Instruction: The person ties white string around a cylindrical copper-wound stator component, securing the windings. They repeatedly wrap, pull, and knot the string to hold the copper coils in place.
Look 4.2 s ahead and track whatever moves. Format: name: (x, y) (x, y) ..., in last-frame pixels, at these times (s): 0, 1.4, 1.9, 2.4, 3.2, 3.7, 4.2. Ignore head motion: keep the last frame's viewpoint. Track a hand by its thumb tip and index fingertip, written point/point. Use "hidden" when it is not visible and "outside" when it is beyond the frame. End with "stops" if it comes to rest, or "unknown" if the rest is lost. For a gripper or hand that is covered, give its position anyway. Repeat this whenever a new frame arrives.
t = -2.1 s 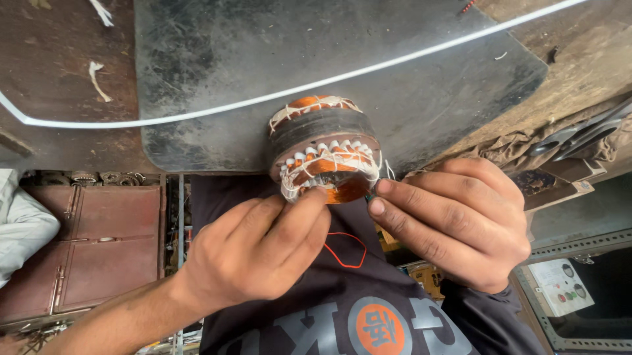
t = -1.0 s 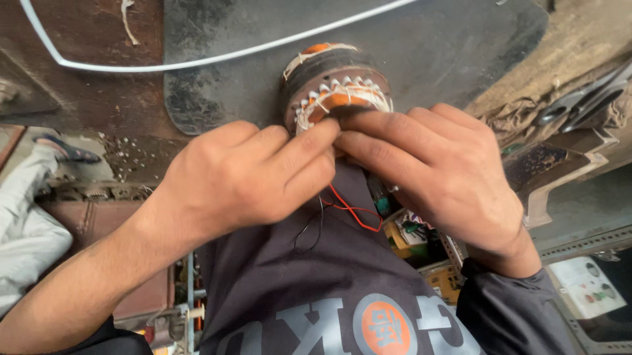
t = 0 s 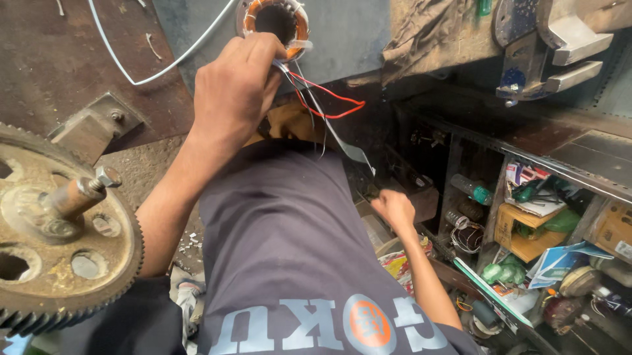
copper-wound stator with lead wires: (274, 24) (274, 11) (272, 17) (272, 21) (260, 25) (263, 28) (269, 37)
white binding string: (341, 143) (300, 38) (297, 41) (294, 51) (361, 72) (455, 96) (469, 47)
left hand: (278, 73)/(277, 53) (277, 59)/(278, 61) (280, 57)/(284, 44) (279, 66)/(279, 52) (262, 62)/(263, 60) (257, 68)/(263, 65) (268, 90)/(275, 75)
right hand: (371, 199)/(378, 200) (295, 50)/(285, 25) (299, 53)/(291, 36) (291, 51)/(292, 56) (454, 84)/(450, 80) outside outside

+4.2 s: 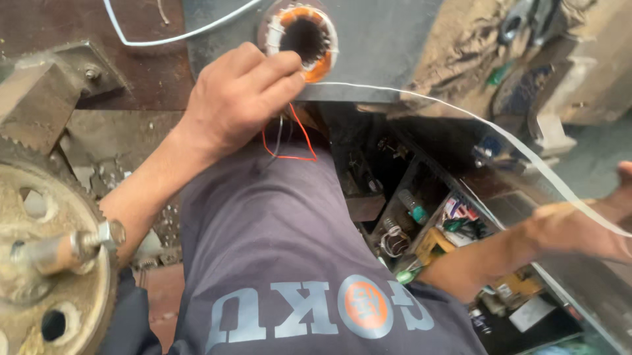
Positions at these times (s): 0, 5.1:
copper-wound stator with lead wires: (298, 37) (307, 48)
white binding string: (474, 116) (317, 89)
left hand: (278, 90)/(292, 80) (294, 63)/(294, 64)
right hand: (619, 150)/(625, 163) (331, 56)/(339, 46)

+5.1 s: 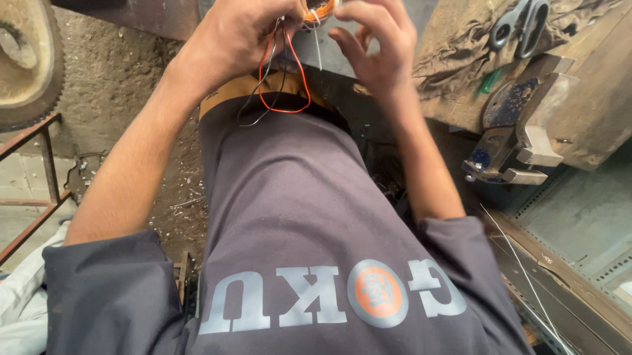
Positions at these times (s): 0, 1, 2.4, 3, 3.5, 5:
copper-wound stator with lead wires: (313, 8) outside outside outside (308, 15) (310, 0)
white binding string: (318, 44) (335, 5) (358, 107) (442, 126) (346, 29) (349, 59)
left hand: (298, 24)/(299, 20) (301, 28)/(303, 16) (274, 16)/(282, 12) (276, 37)/(281, 29) (288, 58)/(291, 55) (296, 45)/(282, 48)
right hand: (335, 11)/outside (319, 24)/outside (418, 187)/(420, 182) (541, 193)/(553, 188) (347, 47)/(339, 34) (358, 87)/(350, 67)

